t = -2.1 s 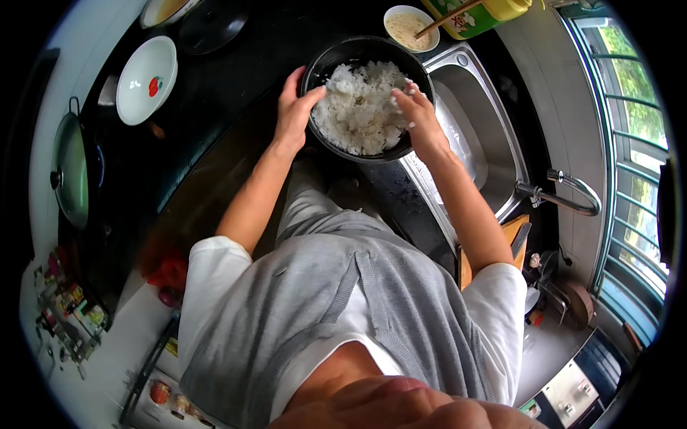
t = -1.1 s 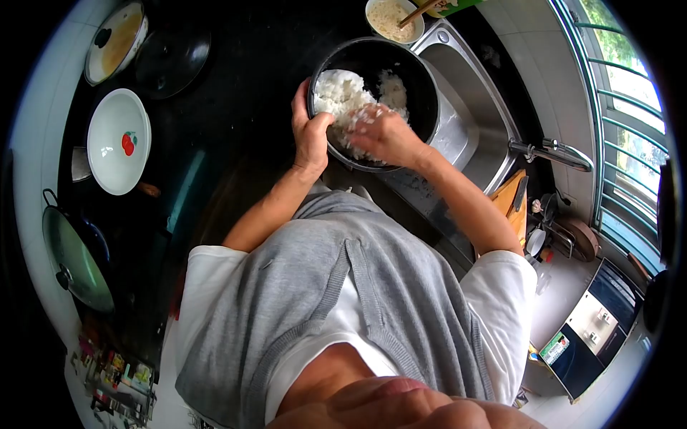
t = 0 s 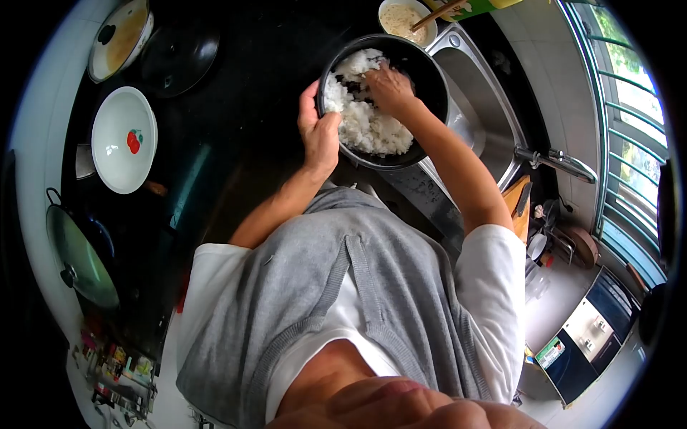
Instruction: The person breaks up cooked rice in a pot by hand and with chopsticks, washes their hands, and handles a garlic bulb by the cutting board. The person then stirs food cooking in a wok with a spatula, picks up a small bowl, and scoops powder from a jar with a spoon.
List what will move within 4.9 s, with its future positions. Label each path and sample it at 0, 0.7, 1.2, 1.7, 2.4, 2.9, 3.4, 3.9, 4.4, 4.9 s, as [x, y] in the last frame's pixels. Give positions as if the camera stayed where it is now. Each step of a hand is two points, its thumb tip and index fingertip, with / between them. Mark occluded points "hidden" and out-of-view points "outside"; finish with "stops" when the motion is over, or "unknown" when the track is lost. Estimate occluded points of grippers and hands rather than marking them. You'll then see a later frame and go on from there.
dark pot of cooked rice: [383, 101] [379, 110] [378, 106] [383, 111] [382, 110] [384, 114] [383, 114] [456, 141] [465, 138] [463, 133]
left hand: [336, 114]/[329, 82] [327, 112]/[327, 80] [328, 113]/[323, 80] [333, 109]/[333, 80] [331, 109]/[331, 80] [331, 106]/[331, 79] [336, 123]/[346, 109] [423, 145]/[428, 125] [448, 138]/[450, 124] [509, 188]/[521, 176]
right hand: [376, 91]/[370, 77] [402, 83]/[395, 97] [353, 146]/[338, 121] [390, 97]/[385, 80] [356, 121]/[354, 96] [363, 116]/[362, 96] [367, 130]/[380, 110] [462, 153]/[466, 125] [466, 150]/[466, 139] [459, 139]/[460, 130]

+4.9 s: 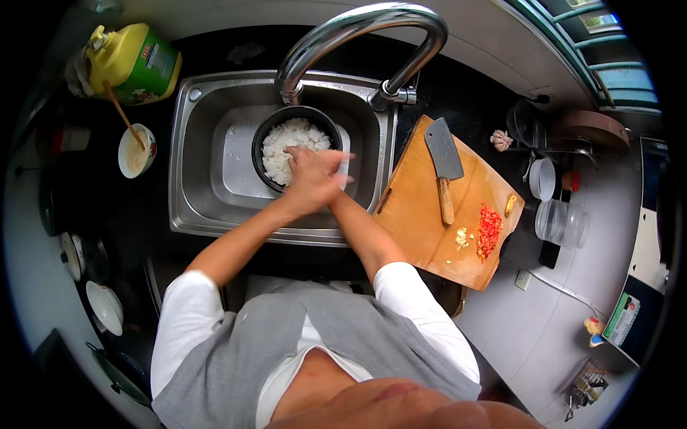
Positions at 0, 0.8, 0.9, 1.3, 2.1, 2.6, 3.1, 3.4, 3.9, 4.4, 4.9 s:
left hand: [344, 183]/[349, 151] [427, 91]/[427, 73] [427, 94]/[426, 73] [425, 97]/[425, 76] [426, 87]/[428, 76] [423, 111]/[434, 89] [305, 127]/[297, 112] [308, 137]/[312, 128] [287, 120]/[285, 122] [303, 127]/[309, 128] [295, 111]/[307, 118]
right hand: [291, 162]/[287, 151] [293, 147]/[290, 142] [294, 145]/[291, 142] [310, 132]/[302, 132] [300, 126]/[296, 125] [303, 124]/[301, 123] [327, 134]/[299, 125] [335, 125]/[306, 115] [297, 150]/[300, 130] [294, 130]/[290, 137] [297, 127]/[291, 125]

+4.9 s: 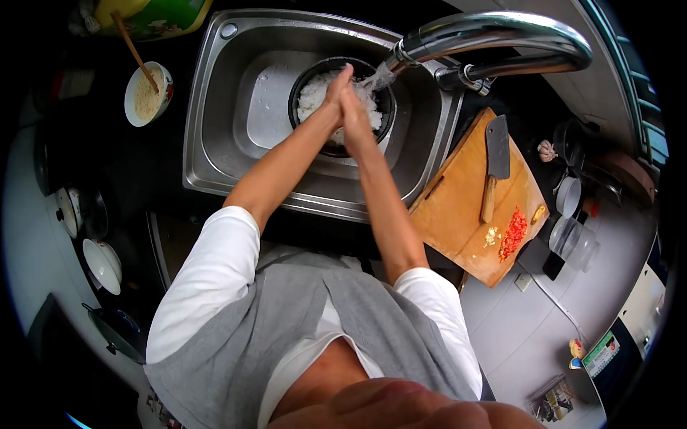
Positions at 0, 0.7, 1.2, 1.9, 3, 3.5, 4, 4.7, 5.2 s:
dark pot of cooked rice: [341, 107] [341, 107] [341, 107] [342, 107] [330, 120] [276, 147] [277, 130] [109, 193] [109, 193]
left hand: [356, 68]/[363, 77] [361, 100]/[364, 68] [344, 84]/[351, 82] [383, 103]/[388, 94] [263, 133]/[273, 118] [211, 226]/[207, 191] [218, 215]/[210, 189] [348, 346]/[361, 256] [484, 218]/[503, 205]
right hand: [355, 87]/[344, 81] [348, 89]/[342, 85] [364, 87]/[354, 82] [392, 119]/[392, 115] [384, 142]/[390, 137] [340, 158]/[346, 150] [344, 143]/[354, 136] [561, 217]/[562, 219] [472, 323]/[478, 318]

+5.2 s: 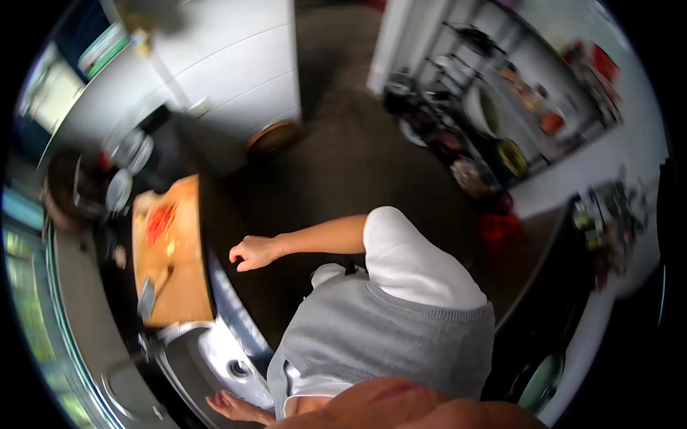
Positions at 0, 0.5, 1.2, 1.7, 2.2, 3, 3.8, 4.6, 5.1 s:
pair of wooden chopsticks: hidden hidden hidden [570, 67] [567, 109] [488, 297] outside outside outside
left hand: [221, 395]/[208, 397] [287, 242]/[280, 221] [537, 49]/[542, 46] [563, 57]/[564, 58] [558, 37]/[561, 39] [492, 283]/[490, 295] outside outside outside
right hand: [244, 274]/[236, 264] [457, 204]/[458, 198] [543, 186]/[542, 183] [543, 166]/[543, 167] [544, 166]/[546, 169] [503, 300]/[493, 293] outside outside outside

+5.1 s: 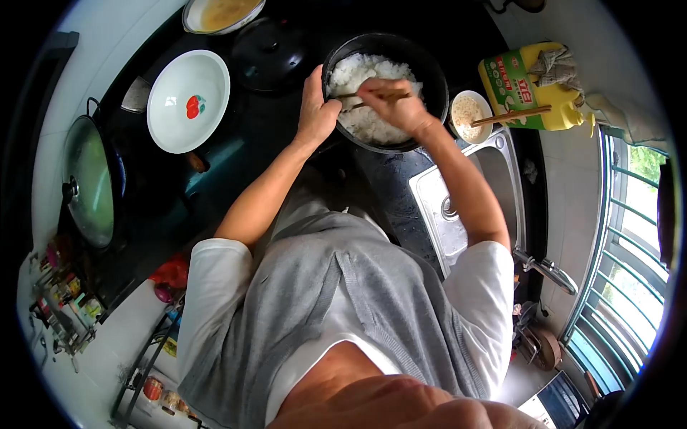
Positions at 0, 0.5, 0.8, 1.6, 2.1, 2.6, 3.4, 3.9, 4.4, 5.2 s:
pair of wooden chopsticks: [374, 98] [406, 66] [412, 96] [385, 133] [463, 113] [415, 90] [447, 89] [439, 91] [408, 84] [412, 110]
right hand: [365, 95]/[365, 91] [401, 56]/[398, 58] [403, 87]/[405, 92] [375, 130]/[373, 125] [449, 100]/[448, 106] [405, 76]/[400, 81] [441, 81]/[437, 79] [425, 88]/[424, 83] [398, 73]/[394, 80] [405, 105]/[404, 104]

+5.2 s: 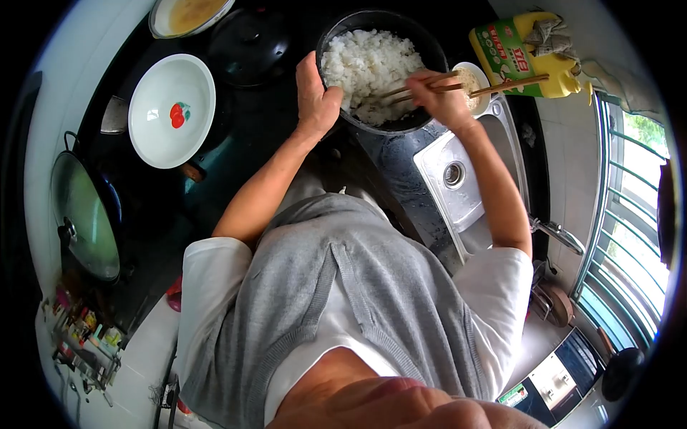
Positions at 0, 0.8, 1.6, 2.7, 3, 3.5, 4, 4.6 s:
pair of wooden chopsticks: [414, 90] [450, 53] [421, 83] [449, 50] [406, 78] [424, 73] [409, 90] [400, 81]
right hand: [407, 86]/[405, 84] [437, 45]/[434, 46] [409, 73]/[406, 74] [433, 39]/[430, 44] [397, 66]/[393, 70] [411, 58]/[407, 70] [399, 87]/[397, 86] [386, 80]/[382, 77]

